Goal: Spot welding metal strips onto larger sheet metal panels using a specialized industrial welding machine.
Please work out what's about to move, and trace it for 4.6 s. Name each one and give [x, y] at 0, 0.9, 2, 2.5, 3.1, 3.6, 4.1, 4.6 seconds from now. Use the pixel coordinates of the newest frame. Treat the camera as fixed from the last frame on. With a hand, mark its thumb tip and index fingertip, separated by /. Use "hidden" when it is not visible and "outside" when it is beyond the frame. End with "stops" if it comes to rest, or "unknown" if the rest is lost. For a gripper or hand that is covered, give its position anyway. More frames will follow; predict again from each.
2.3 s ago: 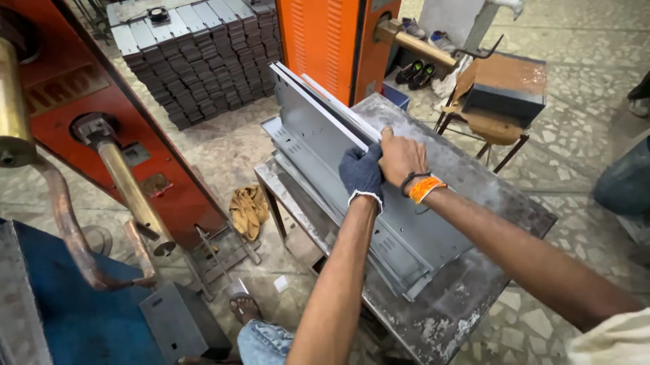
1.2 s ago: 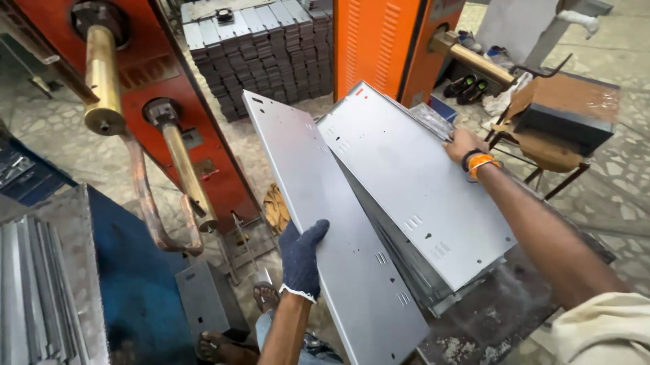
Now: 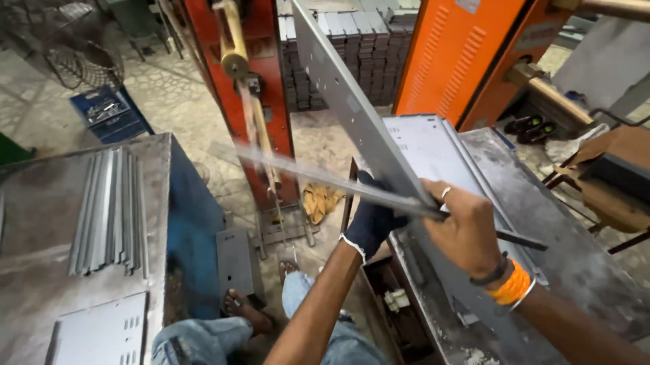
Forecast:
grey vented sheet metal panel: [381, 162] [299, 237] [262, 194] [260, 200] [277, 189] [275, 190] [275, 196] [277, 202]
long thin metal bar: [381, 198] [312, 307] [291, 163] [270, 142] [282, 135] [281, 137] [272, 138] [275, 142]
narrow metal channel strip: hidden hidden hidden hidden [119, 199] [138, 278] [80, 256] [254, 160]
left hand: [378, 178]/[397, 182] [305, 243]/[327, 233] [244, 245]/[257, 237] [238, 252]/[242, 239] [131, 251]/[132, 255] [139, 324]/[151, 322] outside [147, 199]/[138, 183]
right hand: [420, 208]/[424, 181] [296, 298]/[277, 280] [307, 164]/[312, 158] [282, 142]/[292, 137] [304, 140]/[313, 142] [291, 137]/[299, 134] [275, 134]/[279, 133] [273, 141]/[286, 142]

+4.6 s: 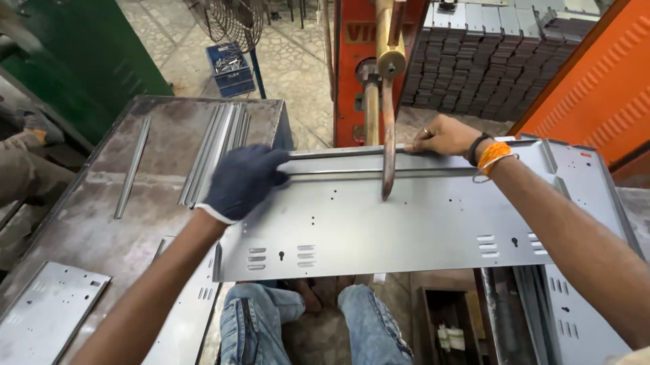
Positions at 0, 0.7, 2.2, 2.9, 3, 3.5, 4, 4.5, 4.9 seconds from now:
grey vented sheet metal panel: [391, 213] [390, 208] [395, 210] [389, 223] [395, 244] [409, 267] [454, 270] [493, 271] [519, 276]
long thin metal bar: [411, 149] [397, 145] [401, 145] [413, 156] [420, 176] [426, 195] [465, 196] [503, 199] [522, 201]
narrow metal channel strip: [401, 170] [393, 149] [397, 149] [411, 160] [417, 180] [424, 198] [462, 201] [500, 204] [519, 206]
left hand: [288, 179]/[284, 161] [266, 151]/[266, 143] [280, 150]/[284, 138] [273, 165]/[280, 157] [274, 175]/[281, 165] [285, 199]/[291, 190] [329, 202]/[329, 199] [367, 183]/[363, 144] [364, 179]/[365, 151]
right hand: [411, 148]/[421, 152] [417, 150]/[420, 142] [410, 149]/[434, 151] [447, 159]/[460, 163] [454, 179]/[468, 183] [466, 201]/[471, 201] [489, 211]/[521, 211] [519, 206]/[543, 199] [546, 208]/[574, 200]

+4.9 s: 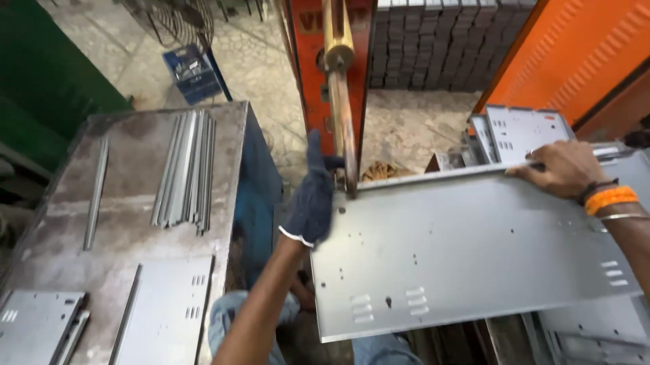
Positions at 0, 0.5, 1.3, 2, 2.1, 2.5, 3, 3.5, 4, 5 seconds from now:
grey vented sheet metal panel: [487, 243] [364, 251] [312, 266] [229, 279] [229, 276] [233, 275] [254, 303] outside [258, 302] [253, 254]
long thin metal bar: [482, 169] [376, 171] [316, 184] [229, 201] [219, 201] [223, 207] [239, 225] [295, 304] [250, 207] [242, 195]
narrow metal channel strip: [480, 174] [374, 179] [316, 190] [230, 210] [220, 209] [226, 210] [243, 237] [309, 332] [258, 225] [251, 192]
left hand: [324, 169]/[321, 141] [245, 197]/[244, 192] [331, 188]/[324, 186] [265, 202]/[262, 199] [252, 205]/[246, 202] [250, 213]/[247, 204] [260, 233]/[257, 227] [308, 309]/[304, 298] [285, 212]/[275, 205] [268, 202]/[257, 200]
right hand: [509, 173]/[534, 161] [419, 175]/[430, 161] [391, 178]/[406, 179] [379, 184]/[385, 177] [387, 183]/[387, 181] [388, 183]/[376, 180] [389, 188]/[392, 184] [423, 297]/[418, 275] [408, 187]/[406, 185] [389, 173]/[382, 171]

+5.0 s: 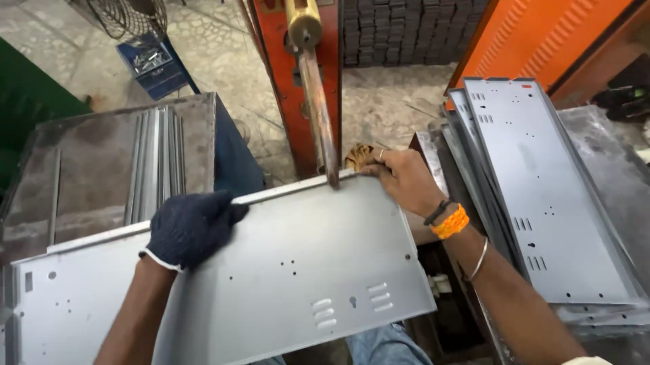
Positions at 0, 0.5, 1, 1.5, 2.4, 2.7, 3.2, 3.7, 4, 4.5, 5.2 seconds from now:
grey vented sheet metal panel: [223, 284] [246, 328] outside outside outside outside [139, 332] stops
grey vented sheet metal panel: [543, 182] [543, 182] [543, 182] [543, 182] [543, 182] [543, 182] [543, 182] [543, 182] [533, 179] [519, 242] [357, 210]
long thin metal bar: [213, 208] [237, 259] [295, 321] [293, 338] [339, 294] [294, 295] [382, 304] [535, 243] [530, 236] [631, 279] [475, 209]
narrow metal channel strip: [213, 213] [237, 262] [294, 326] [287, 344] outside outside [92, 331] stops
left hand: [244, 212]/[233, 210] [266, 264]/[257, 256] [326, 337]/[313, 320] [320, 351]/[309, 328] outside outside [361, 280]/[370, 272] [459, 292]/[453, 270] [456, 256]/[467, 256] [482, 287]/[483, 268] [345, 301]/[336, 278]
right hand: [373, 168]/[366, 166] [392, 211]/[389, 210] [408, 313]/[418, 284] [378, 318]/[365, 295] [394, 329]/[405, 327] [340, 315]/[351, 316] [394, 341]/[410, 328] [503, 237]/[530, 233] [517, 240]/[524, 227] [614, 293]/[628, 301] [459, 229]/[460, 215]

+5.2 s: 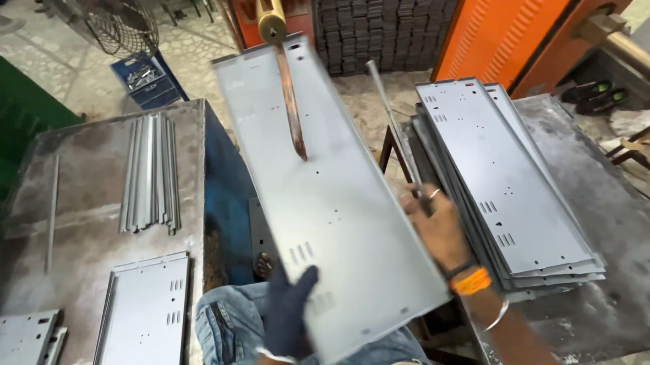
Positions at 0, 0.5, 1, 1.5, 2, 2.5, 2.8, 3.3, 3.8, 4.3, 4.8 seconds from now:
grey vented sheet metal panel: [325, 198] [303, 176] [332, 174] [348, 165] [366, 171] [356, 169] [359, 170] [363, 168] [361, 172] [363, 166] [359, 170]
long thin metal bar: [416, 182] [381, 147] [310, 108] [319, 104] [316, 106] [308, 106] [309, 107] [309, 103] [319, 109] stops
left hand: [314, 271]/[307, 255] [273, 218]/[284, 213] [274, 212]/[277, 205] [226, 222]/[219, 214] [165, 209]/[154, 211] [170, 235]/[163, 237] [158, 223]/[159, 226] [176, 224]/[163, 227] [171, 229]/[163, 225] [161, 227]/[163, 227] [162, 219]/[167, 224]
right hand: [404, 200]/[406, 190] [376, 152]/[377, 145] [313, 106]/[325, 103] [333, 109]/[342, 106] [337, 113]/[346, 115] [327, 113]/[337, 114] [325, 113]/[335, 114] [330, 112]/[338, 115] [337, 122]/[346, 117] [342, 115]/[354, 115] [343, 114]/[354, 117]

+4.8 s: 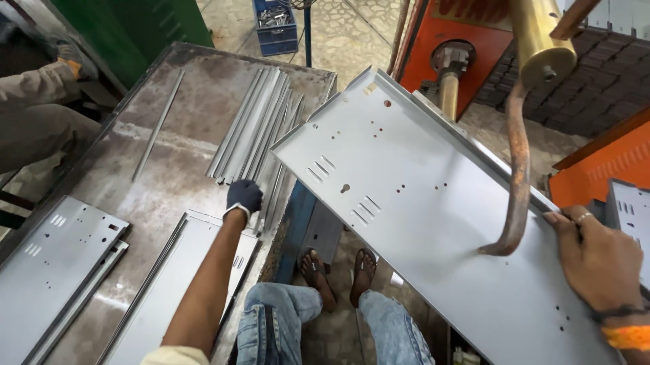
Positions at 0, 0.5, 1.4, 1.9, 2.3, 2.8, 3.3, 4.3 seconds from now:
grey vented sheet metal panel: [467, 235] [469, 247] [480, 258] [474, 259] [463, 256] [470, 261] [457, 255] [481, 356]
long thin metal bar: [523, 185] [528, 192] [502, 173] [510, 185] [495, 183] [501, 185] [504, 187] [538, 273]
narrow metal channel strip: [267, 137] [214, 140] [501, 189] [502, 189] [488, 187] [492, 189] [498, 191] [532, 277]
left hand: [257, 186]/[259, 194] [154, 241]/[161, 234] [371, 175]/[380, 150] [338, 153]/[343, 145] [332, 146]/[337, 131] [341, 153]/[345, 134] [332, 159]/[339, 150] [348, 226]/[353, 215]
right hand: [554, 216]/[563, 223] [545, 206]/[545, 201] [507, 168]/[517, 183] [524, 190]/[522, 180] [516, 189]/[516, 178] [520, 190]/[516, 177] [533, 198]/[536, 196] [566, 285]/[567, 287]

